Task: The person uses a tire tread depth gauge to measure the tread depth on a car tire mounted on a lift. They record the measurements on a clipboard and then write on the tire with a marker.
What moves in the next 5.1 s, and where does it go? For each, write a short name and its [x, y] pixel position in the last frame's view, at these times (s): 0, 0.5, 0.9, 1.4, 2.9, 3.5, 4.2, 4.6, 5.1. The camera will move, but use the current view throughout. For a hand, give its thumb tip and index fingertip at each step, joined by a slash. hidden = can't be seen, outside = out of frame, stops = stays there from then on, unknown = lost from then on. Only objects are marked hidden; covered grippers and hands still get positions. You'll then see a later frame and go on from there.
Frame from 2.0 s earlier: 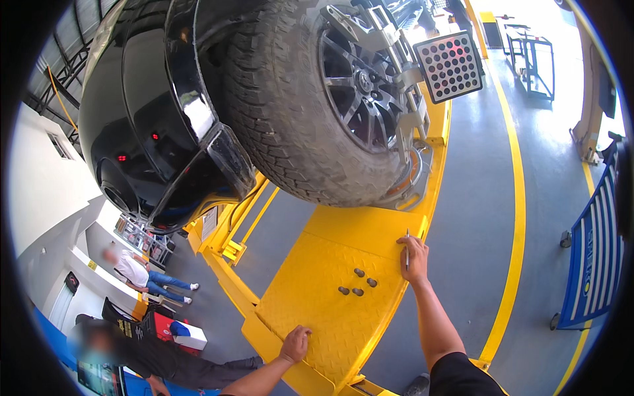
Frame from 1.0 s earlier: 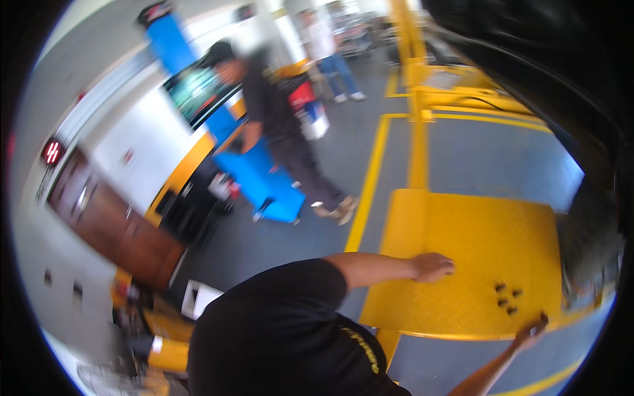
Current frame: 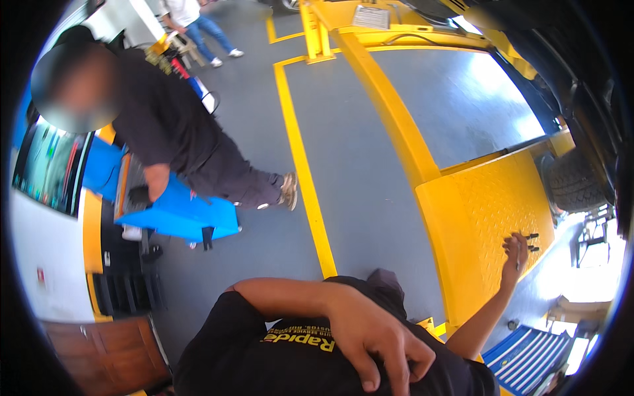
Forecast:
clear ballpoint pen: [519, 251] [464, 115] [409, 39] [405, 36] [339, 17] [343, 3] outside outside outside
left hand: [382, 383]/[414, 382] outside outside outside [328, 8]/[329, 8] stops
right hand: [518, 242]/[514, 238] [457, 105]/[454, 108] [400, 35]/[403, 40] [400, 33]/[402, 37] [341, 17]/[344, 18] [347, 4]/[347, 6] outside outside outside

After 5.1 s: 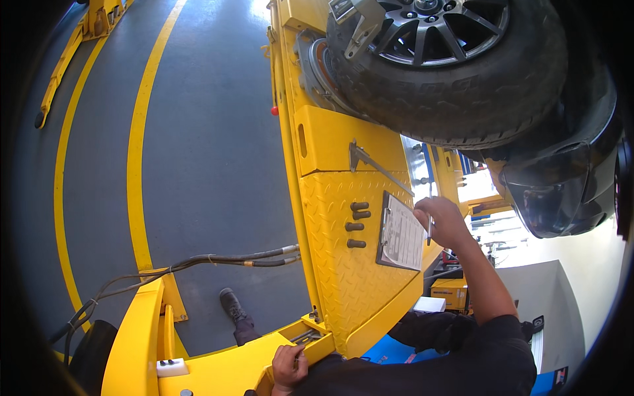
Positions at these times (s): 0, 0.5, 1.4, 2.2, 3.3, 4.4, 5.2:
clear ballpoint pen: [430, 224] [423, 217] [413, 213] [417, 218] [437, 278] [322, 260] [301, 268]
dark clipboard with inspection form: [400, 234] [400, 234] [400, 234] [396, 237] [373, 275] [219, 254] [210, 249]
left hand: [302, 353]/[302, 348] [302, 352]/[303, 348] [300, 351]/[301, 347] [319, 351]/[320, 348] [357, 313]/[350, 296] [288, 285]/[273, 259] [273, 290]/[242, 262]
right hand: [418, 213]/[421, 212] [419, 215]/[420, 213] [409, 212]/[413, 207] [412, 217]/[414, 216] [432, 267]/[421, 269] [280, 245]/[300, 256] [256, 257]/[274, 264]

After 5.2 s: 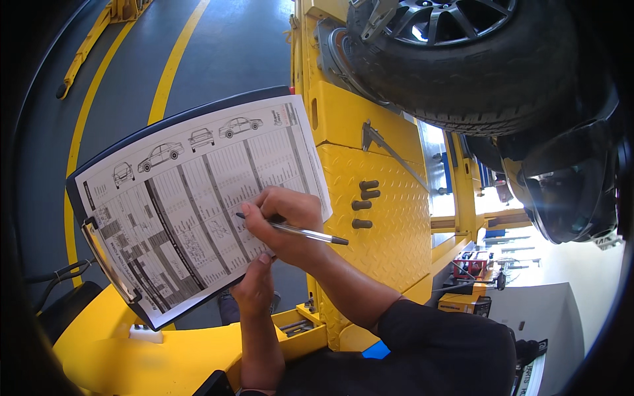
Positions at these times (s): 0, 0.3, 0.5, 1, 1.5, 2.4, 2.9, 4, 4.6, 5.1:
clear ballpoint pen: [293, 230] [292, 230] [294, 226] [296, 228] [290, 230] [293, 222] [295, 222] [299, 216] [297, 226] [301, 221]
left hand: [263, 258]/[235, 224] [263, 258]/[234, 223] [263, 258]/[237, 226] [264, 260]/[239, 228] [261, 261]/[236, 228] [269, 258]/[256, 236] [268, 255]/[255, 230] [256, 260]/[237, 233] stops
right hand: [246, 210]/[265, 221] [245, 209]/[264, 221] [247, 205]/[266, 218] [250, 205]/[271, 218] [244, 206]/[264, 219] [252, 197]/[269, 212] [258, 196]/[273, 212] [245, 206]/[263, 212] [251, 213]/[271, 213] [255, 211]/[274, 215]

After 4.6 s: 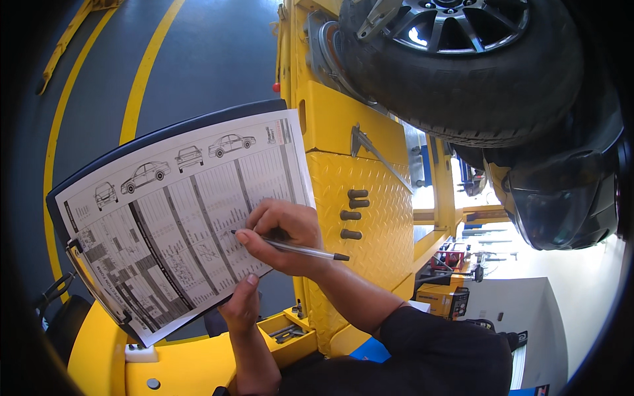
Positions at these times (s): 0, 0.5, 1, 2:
clear ballpoint pen: [291, 248] [295, 243] [296, 241] [299, 237]
left hand: [249, 280]/[221, 245] [250, 280]/[220, 246] [255, 279]/[232, 248] [258, 277]/[247, 248]
right hand: [241, 236]/[262, 236] [245, 233]/[265, 236] [247, 230]/[265, 233] [257, 216]/[274, 227]

